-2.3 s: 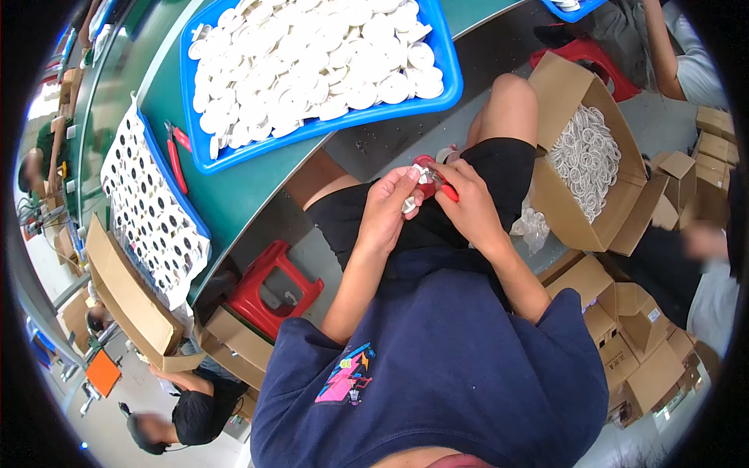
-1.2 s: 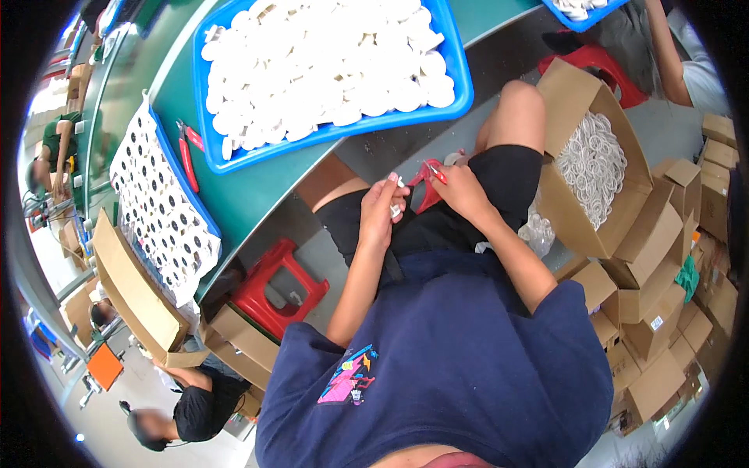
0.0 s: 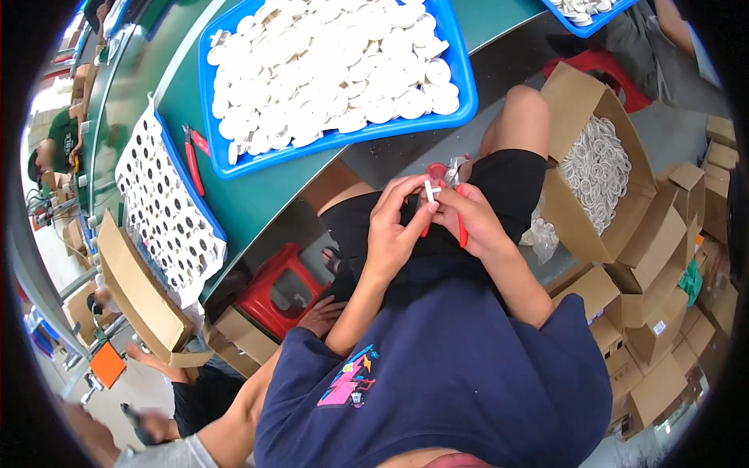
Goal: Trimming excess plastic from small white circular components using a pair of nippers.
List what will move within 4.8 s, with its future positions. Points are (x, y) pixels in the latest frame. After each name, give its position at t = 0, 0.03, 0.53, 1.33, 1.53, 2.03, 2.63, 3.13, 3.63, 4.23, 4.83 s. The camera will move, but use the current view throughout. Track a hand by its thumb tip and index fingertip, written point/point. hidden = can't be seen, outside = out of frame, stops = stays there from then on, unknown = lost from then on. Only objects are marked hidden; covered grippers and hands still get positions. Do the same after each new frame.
red-handled nippers: (453, 197) (453, 196) (442, 202) (431, 193) (432, 190) (455, 194) (518, 276) (483, 279) (482, 281) (486, 270) (485, 277)
white plastic disc: (431, 191) (426, 189) (417, 186) (415, 184) (414, 187) (233, 67) hidden hidden hidden hidden hidden
left hand: (432, 204)/(424, 177) (428, 202)/(420, 175) (421, 199)/(414, 172) (416, 189)/(413, 176) (413, 189)/(411, 181) (190, 168)/(150, 108) (561, 222)/(554, 216) (503, 216)/(504, 207) (489, 223)/(496, 207) (485, 224)/(488, 208) (493, 230)/(495, 208)
right hand: (440, 186)/(430, 188) (437, 190)/(428, 190) (436, 205)/(433, 182) (433, 198)/(437, 194) (433, 193)/(438, 192) (446, 193)/(438, 189) (515, 268)/(514, 269) (485, 271)/(483, 271) (485, 271)/(484, 270) (488, 261)/(486, 261) (487, 269)/(485, 268)

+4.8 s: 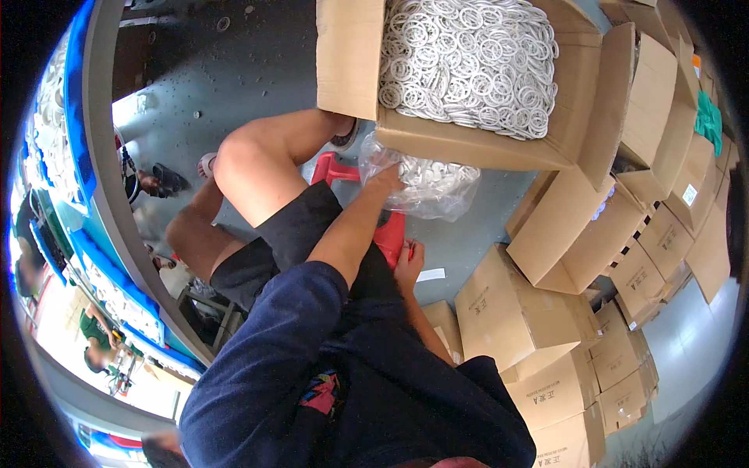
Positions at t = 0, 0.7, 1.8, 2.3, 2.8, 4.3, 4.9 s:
red-handled nippers: (411, 252) (397, 235) (418, 253) (412, 246) (416, 242) (247, 280) (252, 278)
handful of white plastic discs: hidden hidden hidden hidden (414, 158) (236, 299) (239, 297)
left hand: (405, 186)/(398, 159) (393, 175)/(396, 168) (401, 185)/(400, 181) (409, 177)/(398, 168) (427, 159)/(426, 158) (222, 290)/(236, 285) (225, 287)/(240, 284)
right hand: (407, 243)/(409, 240) (402, 235)/(402, 232) (412, 243)/(412, 239) (407, 240)/(408, 236) (411, 235)/(411, 233) (249, 284)/(235, 272) (254, 283)/(241, 270)

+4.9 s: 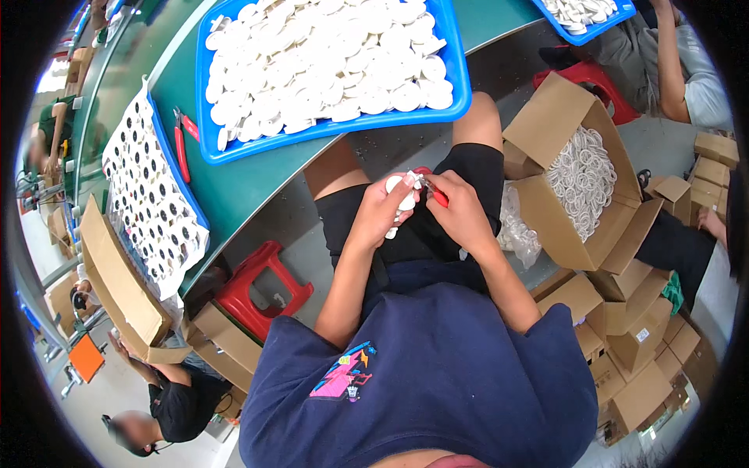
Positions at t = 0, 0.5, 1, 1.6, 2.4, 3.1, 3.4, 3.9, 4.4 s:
red-handled nippers: (435, 193) (426, 193) (418, 175) (443, 203) (445, 208) (446, 217) (442, 215) (433, 220) (441, 211)
handful of white plastic discs: (401, 199) (397, 199) (372, 197) (385, 210) (406, 240) (406, 235) (404, 230) (408, 226) (403, 223)
left hand: (409, 176)/(418, 189) (405, 177)/(411, 192) (379, 178)/(386, 187) (405, 200)/(403, 206) (423, 231)/(427, 232) (408, 206)/(422, 222) (410, 204)/(421, 203) (405, 193)/(426, 198) (396, 187)/(417, 207)
right hand: (432, 198)/(427, 179) (425, 194)/(425, 191) (411, 180)/(419, 184) (421, 202)/(419, 200) (422, 221)/(427, 221) (423, 230)/(432, 223) (424, 221)/(430, 212) (421, 220)/(429, 206) (437, 213)/(432, 194)

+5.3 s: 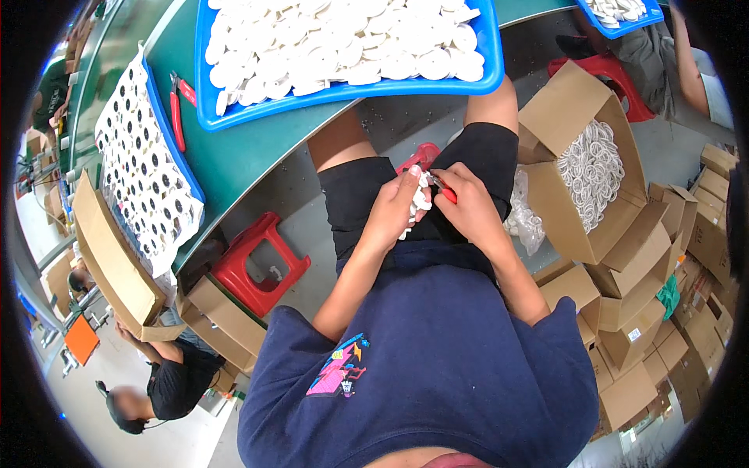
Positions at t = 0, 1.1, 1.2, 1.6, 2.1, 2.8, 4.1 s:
red-handled nippers: (444, 190) (422, 163) (434, 157) (419, 162) (444, 176) (414, 209) (424, 214)
handful of white plastic discs: (418, 199) (371, 199) (348, 193) (249, 52) (407, 194) (392, 231) (389, 226)
left hand: (413, 165)/(429, 194) (363, 167)/(387, 179) (329, 154)/(363, 157) (228, 1)/(268, 5) (379, 156)/(409, 161) (385, 194)/(406, 195) (379, 199)/(403, 206)
right hand: (442, 192)/(436, 172) (418, 168)/(422, 168) (420, 162)/(423, 167) (410, 164)/(406, 168) (421, 177)/(416, 183) (396, 210)/(406, 204) (422, 225)/(420, 196)

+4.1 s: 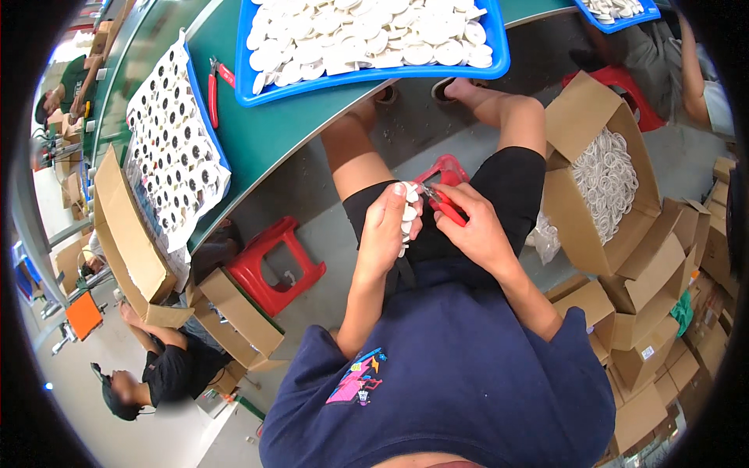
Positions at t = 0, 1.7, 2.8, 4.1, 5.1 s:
red-handled nippers: (442, 204) (443, 195) (467, 207) (455, 204) (441, 201)
handful of white plastic discs: (408, 213) (363, 148) (429, 229) (427, 217) (421, 214)
left hand: (399, 184)/(422, 195) (364, 127)/(375, 117) (432, 199)/(446, 213) (415, 178)/(442, 188) (413, 176)/(427, 190)
right hand: (440, 215)/(439, 187) (444, 199)/(449, 199) (452, 211)/(453, 206) (454, 213)/(452, 181) (438, 207)/(436, 189)

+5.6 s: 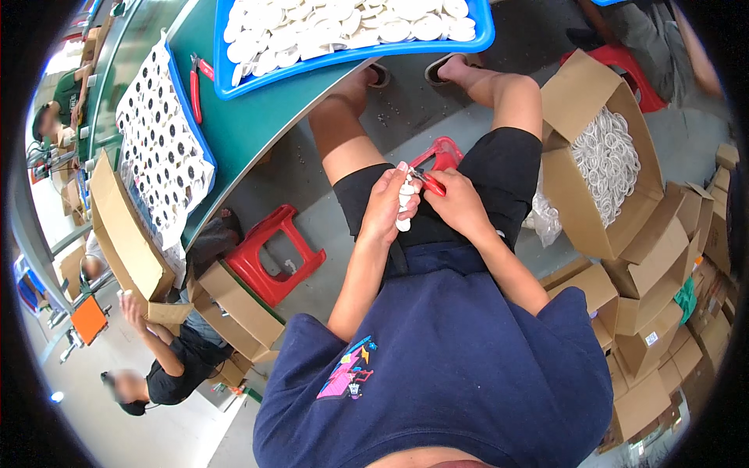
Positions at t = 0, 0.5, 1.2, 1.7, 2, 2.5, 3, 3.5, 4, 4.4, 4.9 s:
red-handled nippers: (429, 183) (428, 185) (425, 184) (438, 174) (434, 176) (431, 180) (468, 164) (462, 168) (452, 182) (448, 181) (445, 180)
handful of white plastic discs: (406, 199) (406, 197) (406, 194) (385, 198) (226, 76) (362, 160) (394, 163) (415, 195) (421, 190) stops
left hand: (400, 163)/(408, 176) (401, 167)/(411, 178) (402, 167)/(408, 177) (376, 165)/(389, 168) (221, 50)/(231, 53) (303, 118)/(347, 112) (385, 127)/(399, 146) (411, 158)/(440, 187) (410, 154)/(437, 181) stops
right hand: (428, 191)/(427, 178) (428, 193)/(430, 187) (426, 191)/(430, 188) (433, 183)/(439, 184) (433, 182)/(439, 184) (404, 182)/(398, 181) (435, 166)/(436, 169) (441, 181)/(438, 165) (450, 190)/(447, 161) (448, 191)/(445, 159) (445, 187)/(442, 165)

